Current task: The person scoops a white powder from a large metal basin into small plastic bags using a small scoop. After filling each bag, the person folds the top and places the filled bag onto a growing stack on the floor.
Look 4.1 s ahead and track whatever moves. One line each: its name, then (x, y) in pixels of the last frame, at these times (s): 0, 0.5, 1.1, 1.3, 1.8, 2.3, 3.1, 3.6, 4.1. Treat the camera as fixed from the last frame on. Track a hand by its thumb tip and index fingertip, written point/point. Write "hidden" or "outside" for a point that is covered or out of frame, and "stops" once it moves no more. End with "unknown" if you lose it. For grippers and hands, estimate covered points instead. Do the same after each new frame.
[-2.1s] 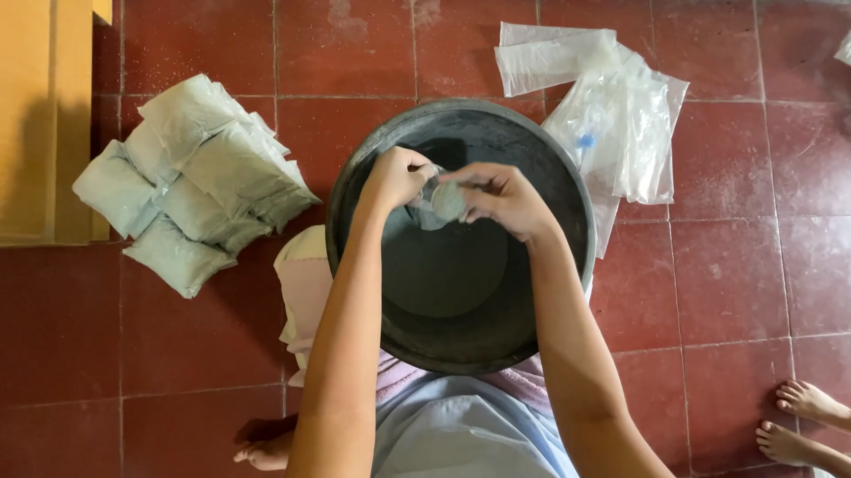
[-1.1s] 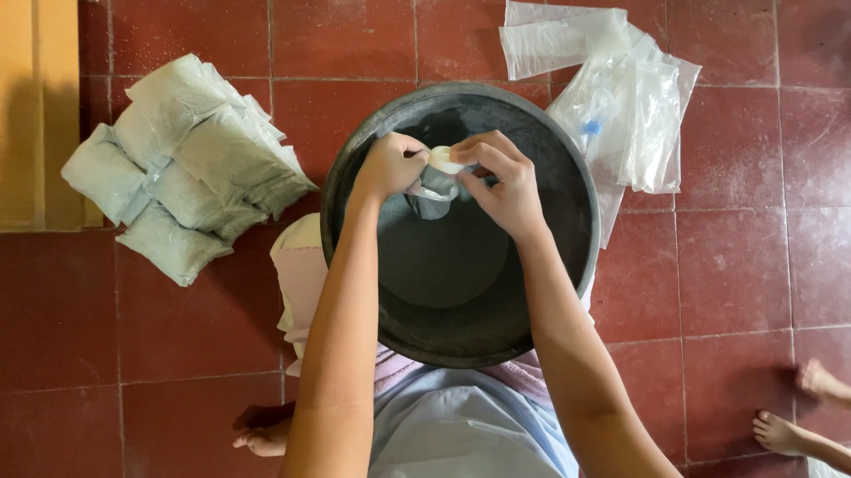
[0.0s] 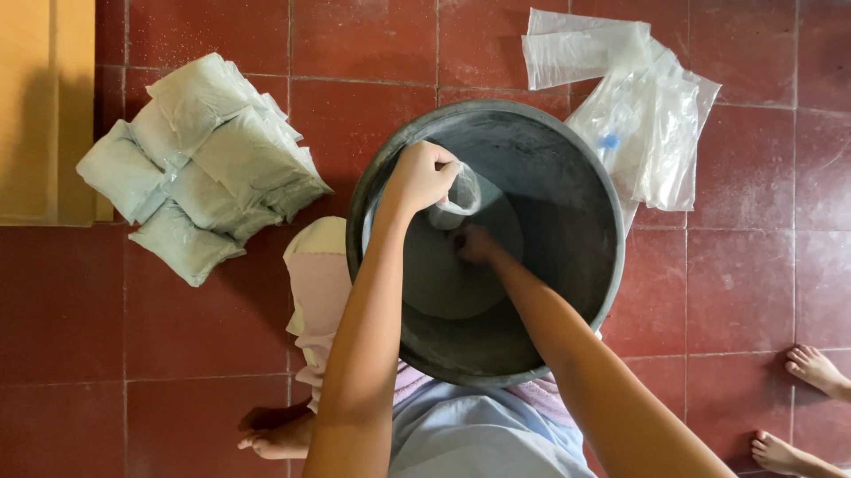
small white round scoop: (459, 242) (427, 264) (463, 215) (476, 191) (485, 166) (473, 181) (443, 240) (431, 262) (438, 258)
left hand: (448, 173)/(447, 193) (452, 175)/(461, 178) (455, 172)/(464, 190) (454, 175)/(467, 185) (456, 173)/(463, 165) (453, 172)/(465, 181) (452, 172)/(456, 189) (453, 175)/(462, 178) (452, 172)/(462, 170)
right hand: (456, 252)/(450, 244) (426, 276)/(410, 264) (478, 218)/(465, 205) (490, 195)/(483, 178) (496, 179)/(495, 154) (489, 194)/(493, 196) (469, 229)/(468, 229) (427, 274)/(416, 264) (449, 255)/(433, 237)

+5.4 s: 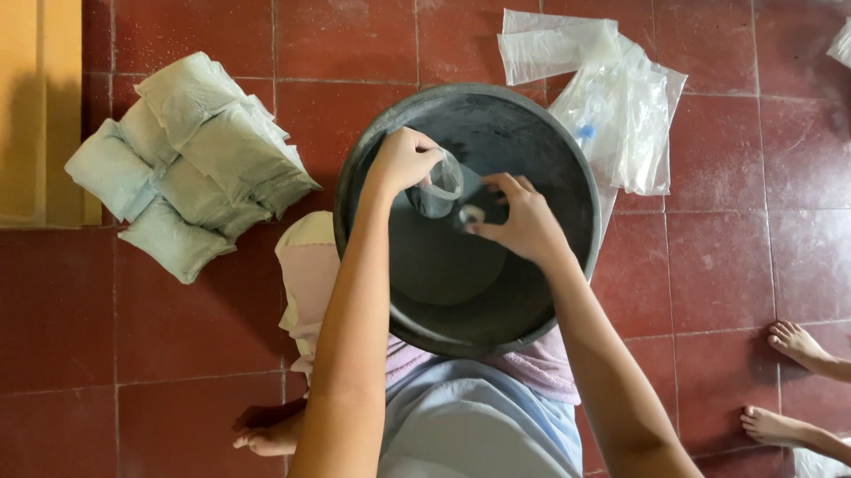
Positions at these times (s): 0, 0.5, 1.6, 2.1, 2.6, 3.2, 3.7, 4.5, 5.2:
small clear plastic bag of powder: (437, 186) (450, 200) (473, 196) (540, 158) (568, 175) (503, 196) (464, 277) (470, 327) (470, 288)
left hand: (433, 158)/(440, 155) (435, 184)/(441, 174) (455, 159)/(457, 161) (523, 239)/(500, 168) (564, 203)/(548, 190) (487, 172)/(453, 214) (445, 270)/(430, 279) (453, 311)/(445, 323) (452, 253)/(446, 275)
right hand: (473, 232)/(486, 183) (473, 192)/(475, 181) (511, 157)/(502, 160) (633, 107)/(593, 96) unknown

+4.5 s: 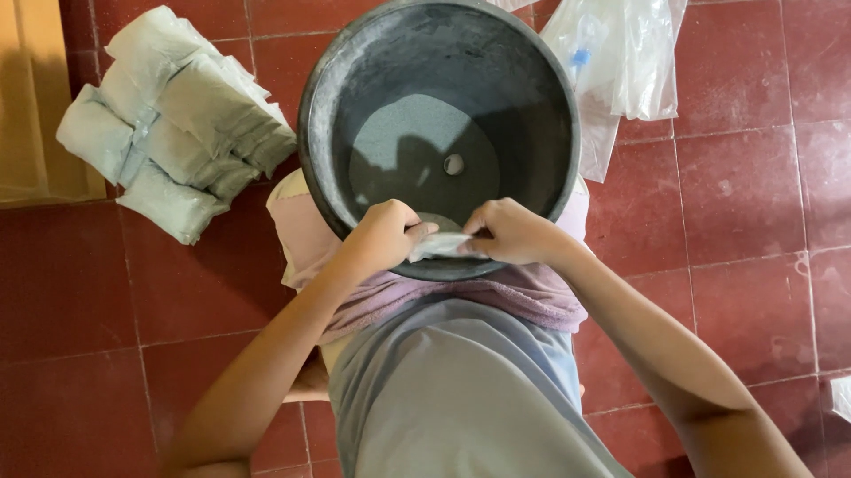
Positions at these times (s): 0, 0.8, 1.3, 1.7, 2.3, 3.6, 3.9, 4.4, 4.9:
small clear plastic bag of powder: (443, 246) (447, 212) (438, 236) (443, 226) (426, 158) (196, 117) (193, 123) (202, 118) (213, 124)
left hand: (423, 230)/(419, 245) (421, 173)/(417, 197) (409, 214)/(410, 230) (403, 220)/(404, 223) (281, 146)/(314, 167) (37, 76)/(66, 103) (56, 79)/(67, 110) (56, 77)/(40, 65) (57, 62)/(50, 58)
right hand: (468, 248)/(470, 249) (463, 174)/(450, 179) (443, 208)/(436, 186) (430, 256)/(421, 220) (377, 159)/(376, 151) (64, 76)/(99, 66) (48, 63)/(51, 33) (48, 53)/(64, 39) (97, 45)/(107, 40)

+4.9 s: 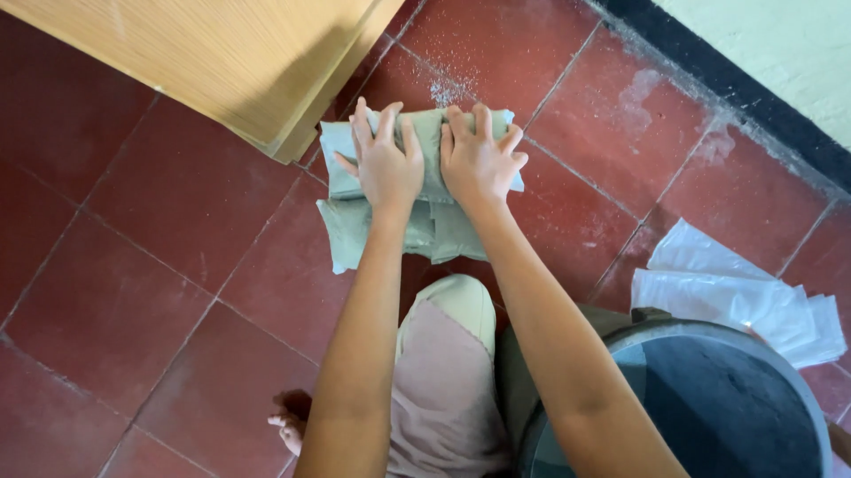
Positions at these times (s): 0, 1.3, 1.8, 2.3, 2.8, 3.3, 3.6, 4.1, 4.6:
small clear plastic bag of powder: (419, 149) (398, 112) stops
left hand: (407, 122)/(402, 108) (494, 259)/(492, 229) outside outside outside outside outside outside outside
right hand: (449, 129)/(454, 119) (501, 142)/(505, 147) outside/(836, 382) (742, 427)/(767, 422) outside outside outside outside outside

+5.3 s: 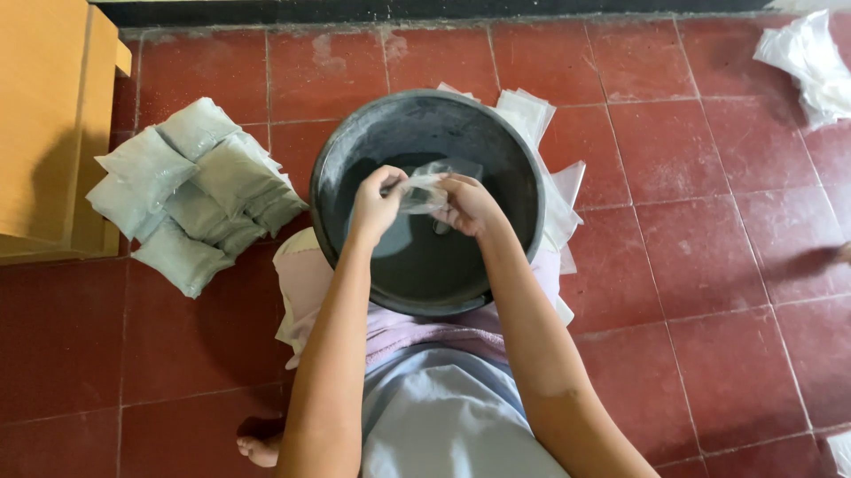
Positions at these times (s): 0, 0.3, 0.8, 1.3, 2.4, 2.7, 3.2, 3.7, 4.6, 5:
clear plastic bag with rollable rim: (428, 190) (417, 195) (418, 190) (419, 192) (423, 185) (424, 189) (420, 187) (414, 199) (409, 187) (408, 179)
left hand: (410, 188)/(410, 182) (403, 188)/(404, 184) (399, 185)/(397, 183) (409, 206)/(400, 195) (408, 169)/(402, 179) (418, 189)/(403, 177) (402, 177)/(399, 173) (406, 191)/(398, 170) (384, 176)/(380, 181) (380, 174)/(378, 178)
right hand: (434, 185)/(432, 179) (430, 194)/(433, 183) (431, 182)/(429, 177) (441, 190)/(448, 175) (432, 171)/(437, 181) (439, 182)/(447, 182) (439, 182)/(444, 163) (425, 207)/(423, 201) (433, 229)/(438, 221) (418, 169)/(419, 167)

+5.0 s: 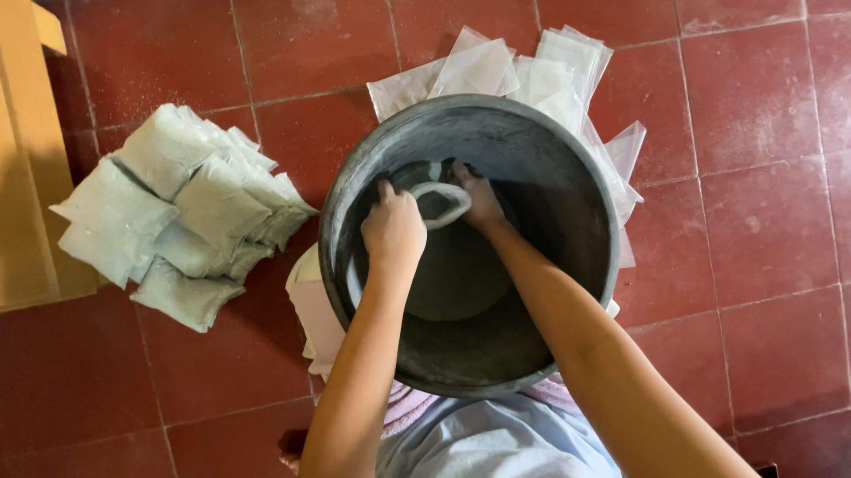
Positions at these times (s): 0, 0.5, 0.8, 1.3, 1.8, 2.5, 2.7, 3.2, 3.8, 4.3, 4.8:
small white round scoop: hidden hidden hidden (437, 254) (427, 300) (458, 197) (456, 200) (447, 211) hidden hidden (421, 278)
clear plastic bag with rollable rim: (439, 204) (434, 204) (436, 209) (449, 208) (451, 205) (452, 214) (453, 214) (447, 213) (436, 198) (442, 196) (445, 192)
left hand: (405, 210)/(402, 210) (401, 205)/(392, 178) (408, 205)/(413, 186) (419, 200)/(425, 187) (424, 197)/(429, 182) (429, 214)/(428, 199) (426, 211)/(425, 196) (425, 204)/(429, 188) (409, 193)/(412, 182) (414, 192)/(415, 179) (418, 189)/(421, 177)
right hand: (448, 184)/(448, 174) (456, 196)/(460, 199) (451, 202)/(454, 198) (429, 257)/(427, 251) (431, 294)/(420, 288) (467, 202)/(459, 184) (463, 206)/(459, 189) (465, 216)/(461, 214) (477, 190)/(477, 189) (439, 245)/(443, 242) (417, 291)/(417, 285)

